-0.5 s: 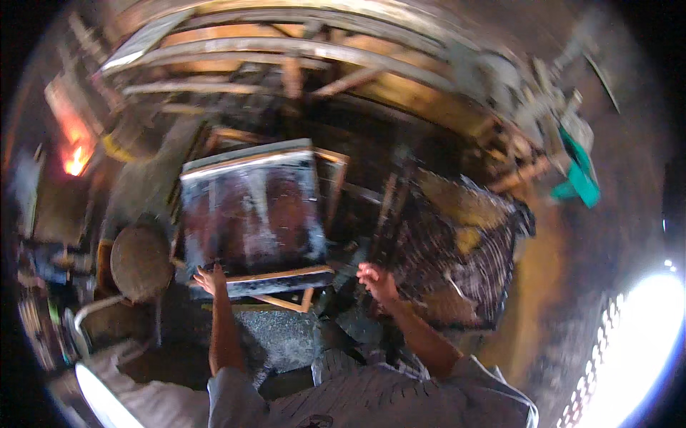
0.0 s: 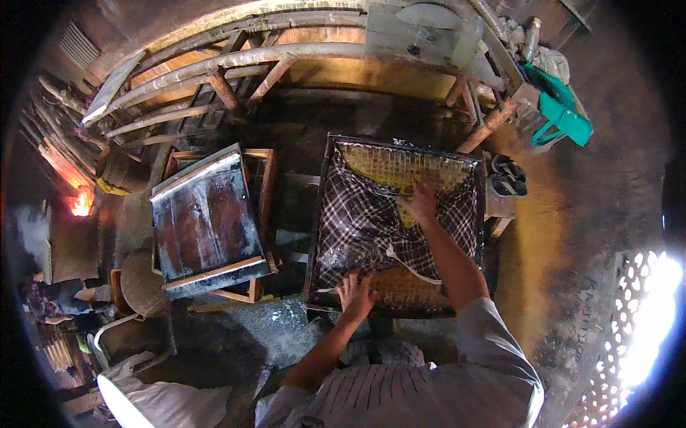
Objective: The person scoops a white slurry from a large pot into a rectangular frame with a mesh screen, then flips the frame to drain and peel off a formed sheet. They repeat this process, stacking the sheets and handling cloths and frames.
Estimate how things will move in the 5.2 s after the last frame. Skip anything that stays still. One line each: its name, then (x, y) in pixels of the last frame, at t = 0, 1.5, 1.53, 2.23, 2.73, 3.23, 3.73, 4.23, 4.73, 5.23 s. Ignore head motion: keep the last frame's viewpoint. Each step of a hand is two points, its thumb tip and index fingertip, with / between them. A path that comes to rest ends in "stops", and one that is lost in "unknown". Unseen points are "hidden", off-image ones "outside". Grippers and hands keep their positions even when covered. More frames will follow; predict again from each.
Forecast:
yellow woven bamboo mat: (405, 209) (404, 225) (402, 225) (399, 177) (178, 204) (207, 219) stops
brown plaid cloth: (391, 230) (297, 215) (297, 215) (297, 215) (297, 215) (395, 228) (410, 223) (414, 225) (417, 199) (415, 225)
left hand: (374, 292)/(371, 277) (350, 259)/(336, 244) (345, 257)/(329, 244) (308, 218)/(301, 203) (120, 273)/(115, 264) (299, 280)/(303, 266) (317, 288)/(321, 280) (298, 170)/(293, 165) (324, 72)/(321, 65) (336, 191)/(332, 175)
right hand: (400, 198)/(415, 183) (495, 315)/(493, 315) (488, 322)/(487, 322) (498, 288)/(497, 269) (247, 250)/(247, 232) (414, 286)/(417, 277) (473, 287)/(476, 282) (509, 187)/(505, 190) (513, 115)/(517, 104) (480, 203)/(480, 195)

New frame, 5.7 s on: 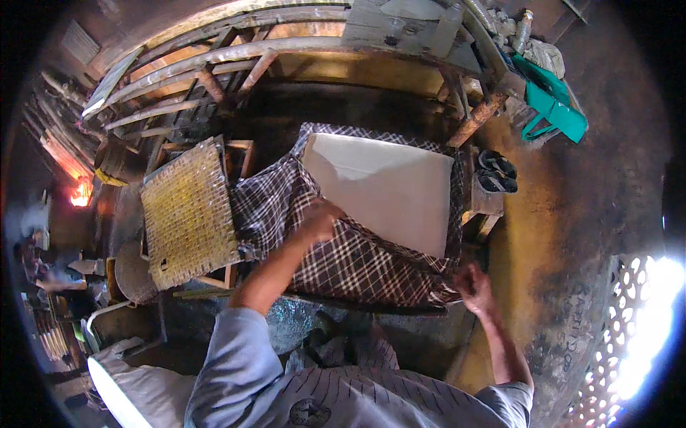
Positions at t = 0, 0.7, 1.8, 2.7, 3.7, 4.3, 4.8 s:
brown plaid cloth: (343, 257) (330, 353) (294, 204) (290, 168) stops
dark wooden board with yellow battens: (200, 293) (200, 293) hidden hidden (213, 308) (249, 382) (352, 306)
left hand: (329, 223)/(340, 208) (250, 353)/(252, 352) (280, 173)/(278, 179) (257, 254)/(254, 246) (242, 311)/(244, 309) (200, 351)/(190, 329) (273, 272)/(269, 273)
right hand: (454, 288)/(454, 271) (446, 388)/(446, 386) (469, 220)/(466, 223) (472, 304)/(472, 304) (384, 390)/(389, 385) (383, 364)/(387, 353) (457, 313)/(454, 310)

